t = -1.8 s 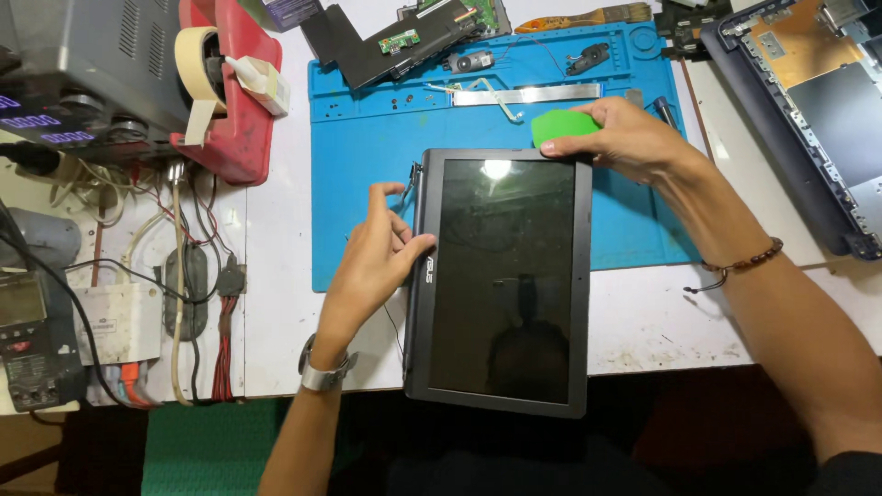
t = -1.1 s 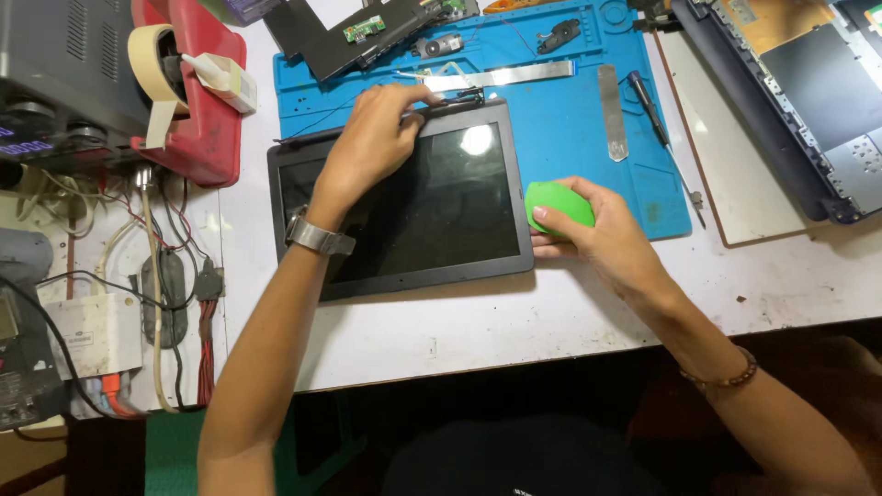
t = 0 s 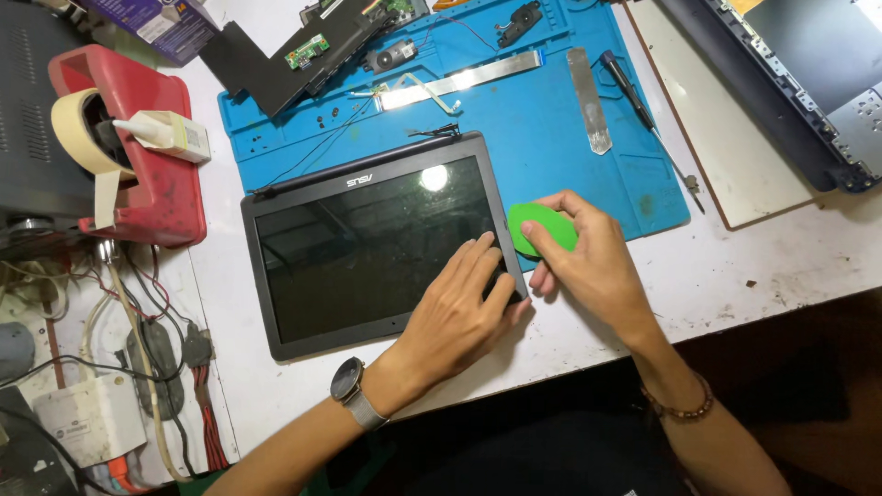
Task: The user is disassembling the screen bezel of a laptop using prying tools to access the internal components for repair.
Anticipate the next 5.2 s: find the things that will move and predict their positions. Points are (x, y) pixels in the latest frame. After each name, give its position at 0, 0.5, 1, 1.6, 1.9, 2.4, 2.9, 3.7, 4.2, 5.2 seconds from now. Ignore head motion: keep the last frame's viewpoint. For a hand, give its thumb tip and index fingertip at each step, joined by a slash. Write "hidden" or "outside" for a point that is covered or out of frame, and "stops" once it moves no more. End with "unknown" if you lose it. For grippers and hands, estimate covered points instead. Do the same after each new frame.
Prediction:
green plastic pry tool: (543, 230) (538, 223) (535, 220) (526, 195) (524, 194) (520, 192) (516, 186) (507, 149) (505, 139) (532, 162)
left hand: (526, 300)/(503, 284) (530, 295)/(505, 284) (530, 294)/(503, 283) (526, 297)/(504, 281) (526, 301)/(506, 284) (525, 300)/(505, 284) (527, 303)/(507, 284) (524, 305)/(505, 284) (523, 303)/(504, 285) (466, 292)/(476, 294)
right hand: (522, 229)/(523, 219) (521, 218)/(522, 210) (521, 210)/(520, 204) (513, 185)/(512, 179) (512, 182)/(511, 176) (513, 183)/(510, 175) (505, 176)/(501, 172) (498, 141)/(498, 139) (497, 131)/(493, 129) (539, 137)/(566, 105)

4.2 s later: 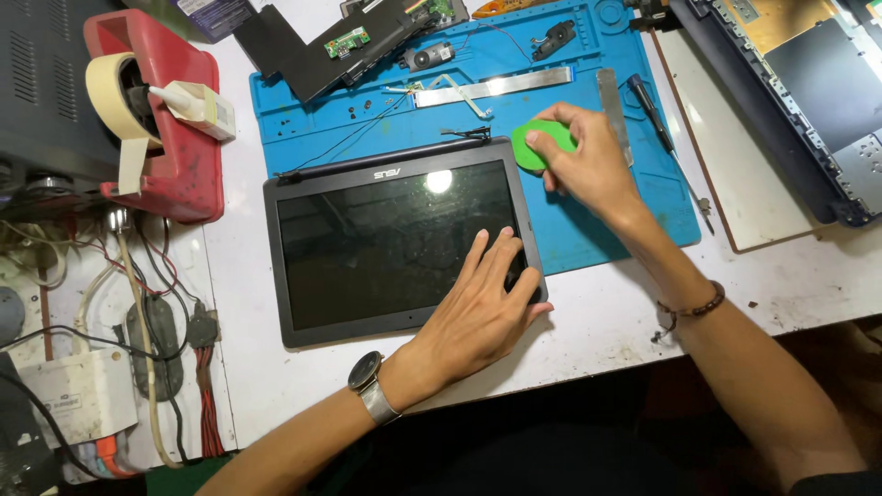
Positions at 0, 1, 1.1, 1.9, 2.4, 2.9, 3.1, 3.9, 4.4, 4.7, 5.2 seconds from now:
ASUS laptop screen assembly: (405, 242) (403, 244) (405, 243) (409, 240) (401, 240) (400, 243) (424, 229) (478, 189) (483, 188) (483, 195) (480, 194)
green plastic pry tool: (543, 145) (566, 169) (566, 169) (566, 169) (566, 169) (566, 169) (566, 169) hidden hidden hidden hidden
left hand: (547, 304)/(529, 285) (493, 289)/(503, 291) (499, 298)/(504, 290) (374, 334)/(371, 312) (365, 332)/(363, 310) (354, 339)/(345, 308) (396, 333)/(383, 310) (436, 288)/(431, 277) (437, 289)/(431, 275) (417, 297)/(411, 282) (416, 300)/(408, 286)
right hand: (532, 137)/(528, 135) (573, 147)/(604, 118) (557, 188)/(574, 197) (519, 241)/(543, 240) (456, 331)/(457, 269) (434, 321)/(432, 301) (469, 300)/(468, 280) (458, 287)/(442, 271) (455, 284)/(443, 264) (448, 290)/(442, 269) (440, 291)/(432, 277)

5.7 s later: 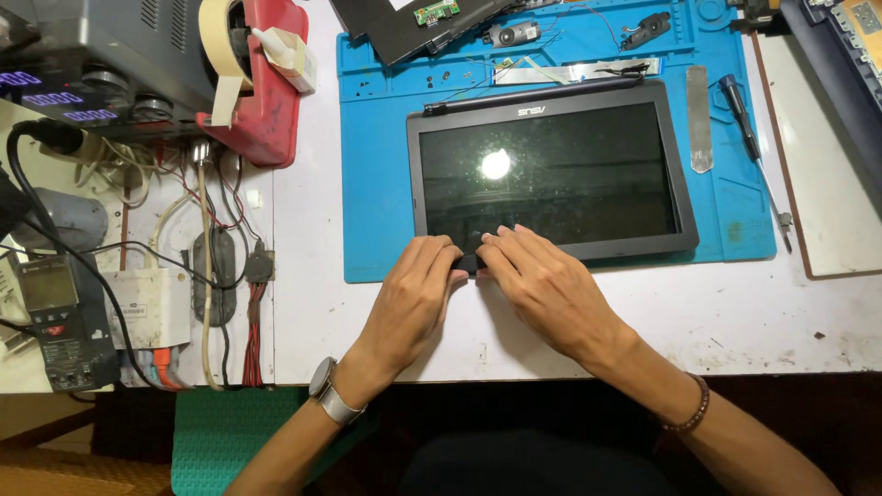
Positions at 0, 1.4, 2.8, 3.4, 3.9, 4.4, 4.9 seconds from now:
ASUS laptop screen assembly: (549, 176) (549, 176) (549, 176) (553, 186) (584, 222) (502, 270) (465, 219)
left hand: (468, 270)/(461, 258) (460, 268)/(459, 248) (463, 286)/(463, 249) (471, 282)/(464, 277) (535, 364)/(522, 365) (539, 358)/(578, 337) (494, 170)/(507, 141)
right hand: (494, 269)/(482, 251) (490, 271)/(469, 250) (486, 265)/(483, 262) (596, 298)/(583, 313) (598, 277)/(627, 286) (572, 212)/(556, 235) (536, 127)/(513, 147)

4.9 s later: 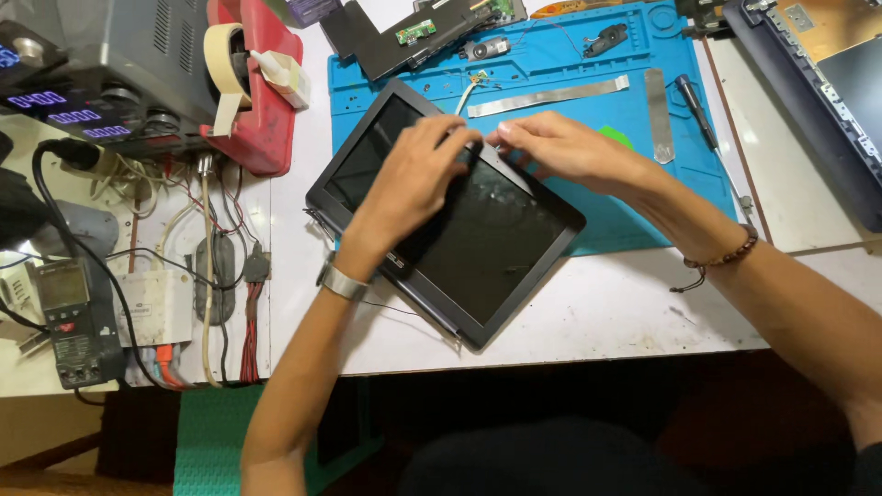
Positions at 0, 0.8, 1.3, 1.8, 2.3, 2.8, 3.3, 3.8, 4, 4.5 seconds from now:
ASUS laptop screen assembly: (444, 215) (450, 211) (447, 211) (449, 212) (446, 214) (445, 212) (442, 210) (439, 207) (436, 199) (464, 166)
green plastic pry tool: (616, 141) (616, 147) (580, 177) (581, 184) (578, 187) (587, 207) (603, 165) (621, 167) stops
left hand: (469, 169)/(478, 142) (508, 162)/(513, 170) (528, 191)/(526, 180) (529, 186)/(531, 185) (536, 188)/(537, 192) (538, 187)/(532, 190) (491, 164)/(497, 134) (400, 140)/(368, 113) (388, 129)/(365, 126) (384, 126)/(344, 123)
right hand: (502, 127)/(486, 148) (602, 186)/(622, 131) (579, 183)/(572, 160) (575, 189)/(574, 189) (571, 186)/(578, 199) (588, 203)/(589, 215) (593, 172)/(614, 123) (552, 228)/(566, 212) (549, 227)/(564, 214) (586, 153)/(593, 125)

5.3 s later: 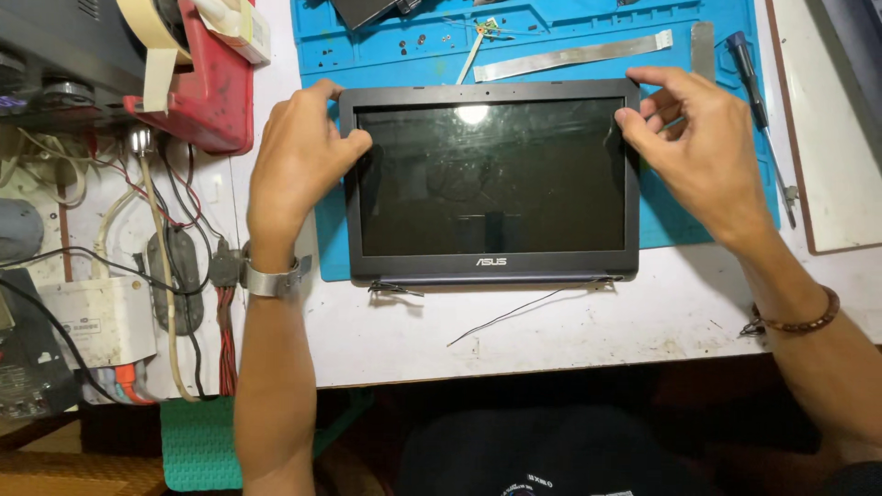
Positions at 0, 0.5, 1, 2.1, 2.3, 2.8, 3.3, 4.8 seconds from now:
left hand: (349, 137)/(344, 97) (519, 241)/(527, 240) (585, 257)/(599, 253) (603, 256)/(619, 252) (600, 255)/(618, 252) (604, 257)/(615, 268) (578, 268)/(614, 268) (405, 297)/(392, 264)
right hand: (622, 112)/(624, 75) (633, 99)/(650, 76) (645, 84)/(664, 60) (636, 215)/(643, 212) (637, 215)/(644, 214) (640, 218)/(646, 213) (640, 216)/(645, 211) (539, 286)/(539, 257)

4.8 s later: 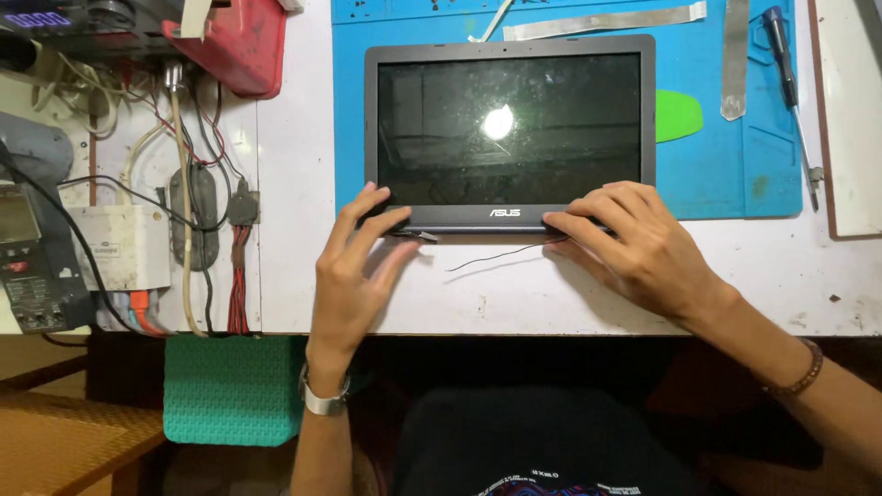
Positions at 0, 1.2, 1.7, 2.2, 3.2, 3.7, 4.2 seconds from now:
left hand: (417, 247)/(407, 211) (404, 241)/(398, 221) (405, 242)/(404, 225) (394, 243)/(393, 234) (562, 231)/(595, 197) (560, 235)/(596, 197) (458, 253)/(451, 221)
right hand: (551, 248)/(553, 217) (478, 235)/(474, 233) (479, 240)/(478, 233) (521, 261)/(515, 214) (640, 235)/(635, 236) (639, 257)/(627, 249) (570, 230)/(565, 214)

